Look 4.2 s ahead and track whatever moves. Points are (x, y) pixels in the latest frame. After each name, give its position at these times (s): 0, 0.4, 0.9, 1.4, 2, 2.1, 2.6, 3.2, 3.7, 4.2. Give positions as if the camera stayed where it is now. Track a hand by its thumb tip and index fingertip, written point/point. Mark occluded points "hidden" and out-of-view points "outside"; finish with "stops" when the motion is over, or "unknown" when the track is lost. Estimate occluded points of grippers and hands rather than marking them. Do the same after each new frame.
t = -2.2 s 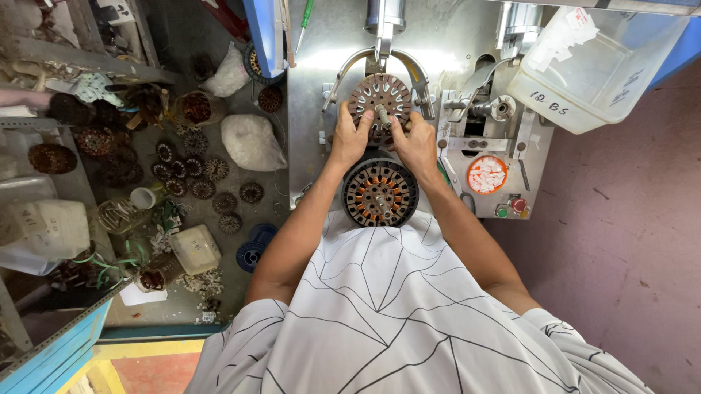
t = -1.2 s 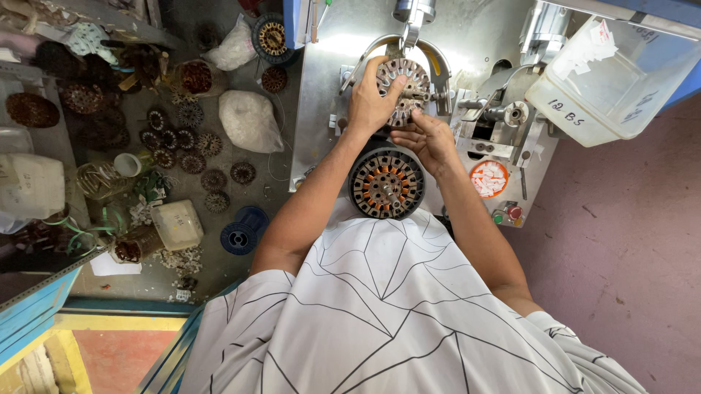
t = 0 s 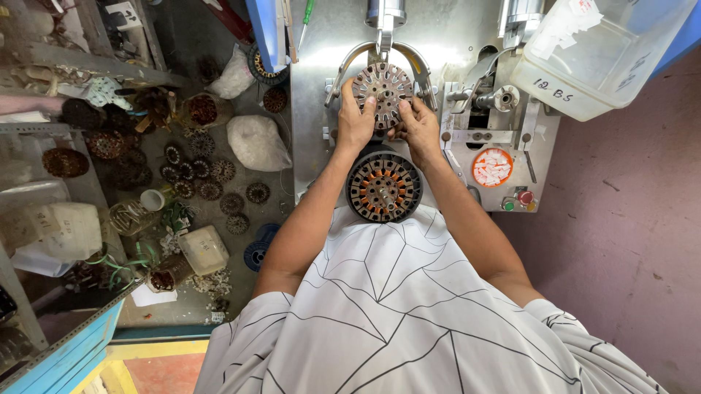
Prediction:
thin metal hex key: hidden hidden hidden hidden (422, 171) (408, 161) hidden hidden (404, 146) (405, 146)
left hand: (371, 98)/(352, 75) (371, 97)/(355, 75) (377, 96)/(352, 80) (372, 152)/(364, 162) (386, 147)/(387, 144) (391, 145)/(391, 140) (395, 152)/(394, 147) (399, 136)/(404, 134) (388, 115)/(388, 106) (384, 114)/(384, 105)
right hand: (402, 101)/(400, 95) (403, 103)/(398, 99) (418, 132)/(415, 131) (438, 178)/(445, 173) (427, 176)/(431, 177) (418, 177)/(426, 174) (407, 187)/(417, 175) (411, 171)/(417, 165) (404, 151)/(413, 143) (405, 152)/(407, 142)

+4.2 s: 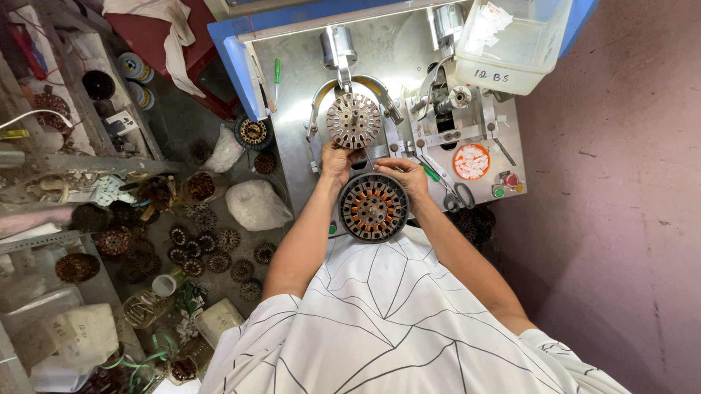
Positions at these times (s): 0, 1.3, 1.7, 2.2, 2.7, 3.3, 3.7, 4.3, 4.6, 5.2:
thin metal hex key: (379, 164) (376, 152) stops
left hand: (355, 143)/(353, 136) (346, 154)/(332, 145) (373, 142)/(333, 98) stops
right hand: (380, 170)/(380, 160) (387, 152)/(384, 148) (392, 150)/(396, 144) (385, 151)/(381, 161) (382, 151)/(384, 148) (378, 158)/(382, 151) (379, 153)/(383, 152) (382, 150)/(388, 153) (382, 154)/(384, 150) (380, 159)/(382, 150)

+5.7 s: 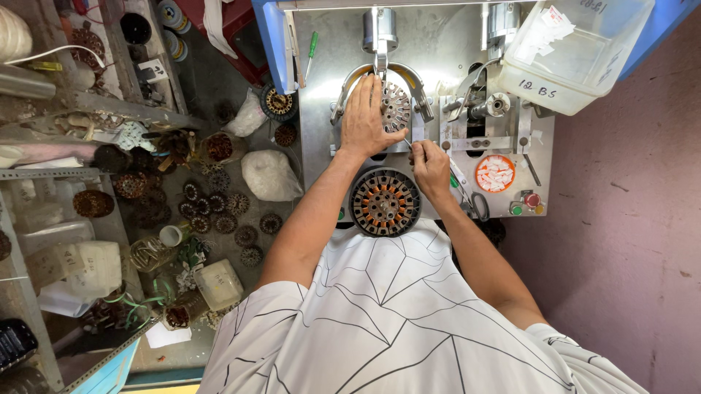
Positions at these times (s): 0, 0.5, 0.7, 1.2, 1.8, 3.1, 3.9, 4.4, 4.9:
right hand: (416, 143)/(413, 150) (404, 153)/(411, 147) (404, 152)/(409, 144) (407, 151)/(409, 140) (411, 145)/(412, 148) (418, 139)/(412, 147) (409, 147)/(412, 145) (417, 140)/(415, 150) (419, 134)/(414, 150)

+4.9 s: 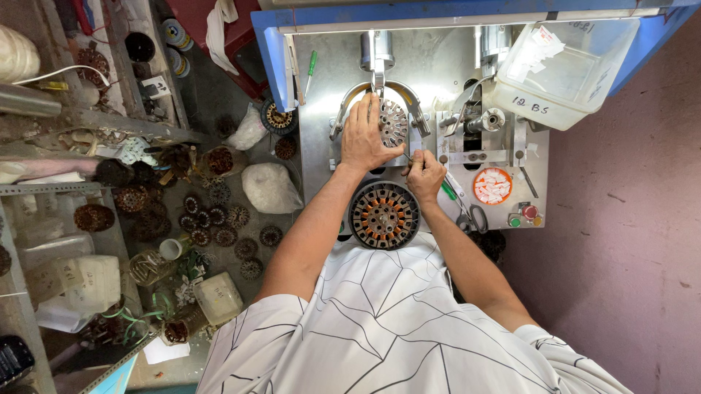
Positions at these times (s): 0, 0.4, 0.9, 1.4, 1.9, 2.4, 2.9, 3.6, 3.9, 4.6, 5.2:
thin metal hex key: (407, 159) (407, 157) (406, 155) (407, 155) (408, 156) (407, 154) (404, 155) (398, 169) (394, 167) stops
left hand: (403, 144)/(372, 94) (403, 144)/(374, 92) (405, 147)/(364, 93) (403, 142)/(368, 93) (401, 140)/(368, 92) (402, 142)/(369, 93) (384, 146)/(354, 101) (380, 149)/(382, 148) (380, 147)/(379, 141) (373, 146)/(374, 143) (374, 147)/(376, 144)
right hand: (416, 149)/(411, 165) (407, 157)/(411, 161) (404, 158)/(410, 159) (406, 157)/(411, 157) (415, 147)/(410, 158) (418, 144)/(409, 156) (419, 158)/(418, 167) (405, 165)/(398, 176) (399, 166)/(394, 175) (392, 171)/(388, 180) (394, 171)/(390, 181)

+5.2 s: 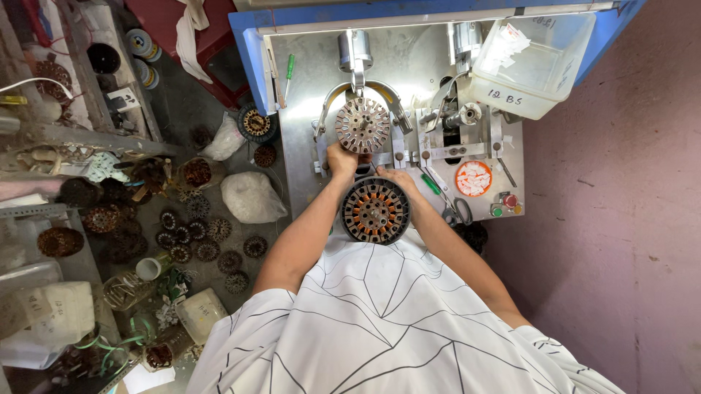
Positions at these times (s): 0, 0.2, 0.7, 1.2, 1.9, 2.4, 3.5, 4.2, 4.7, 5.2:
thin metal hex key: (376, 166) (375, 165) (375, 163) (374, 164) (380, 162) hidden hidden hidden hidden (400, 177)
left hand: (358, 147)/(360, 143) (358, 150)/(358, 144) (360, 144)/(363, 140) (358, 147)/(362, 143) (366, 148)/(354, 138) (374, 147)/(333, 111) (327, 225)/(325, 206) (325, 218)/(317, 211) (327, 219)/(318, 212) (354, 153)/(344, 134)
right hand: (380, 168)/(377, 179) (376, 163)/(373, 175) (379, 163)/(376, 174) (378, 163)/(375, 173) (378, 168)/(391, 176) (412, 197)/(415, 197) (393, 98)/(392, 98) (409, 131)/(405, 128) (404, 132)/(401, 130) (385, 124)/(383, 124)

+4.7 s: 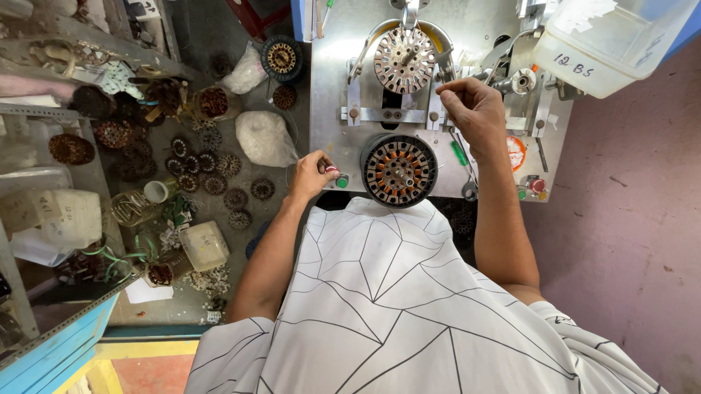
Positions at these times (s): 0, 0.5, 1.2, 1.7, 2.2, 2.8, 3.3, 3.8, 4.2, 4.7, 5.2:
unwound slotted metal stator core with shaft: (404, 60) (404, 60) (415, 43) (416, 43) (408, 53) stops
left hand: (337, 175)/(328, 166) (380, 109)/(373, 84) (407, 93)/(397, 42) (408, 93)/(398, 44) (410, 92)/(398, 41) (340, 155)/(321, 149) (346, 180)/(332, 162) (345, 178)/(333, 160) (340, 172)/(333, 160) (339, 159)/(334, 152) (411, 100)/(410, 98)
right hand: (442, 93)/(438, 91) (421, 81)/(418, 81) (388, 83)/(398, 64) (388, 80)/(392, 68) (402, 118)/(407, 103) (435, 47)/(433, 48) (427, 145)/(424, 134) (429, 155)/(423, 148) (431, 162)/(425, 157) (416, 121)/(415, 118) (407, 132)/(407, 127)

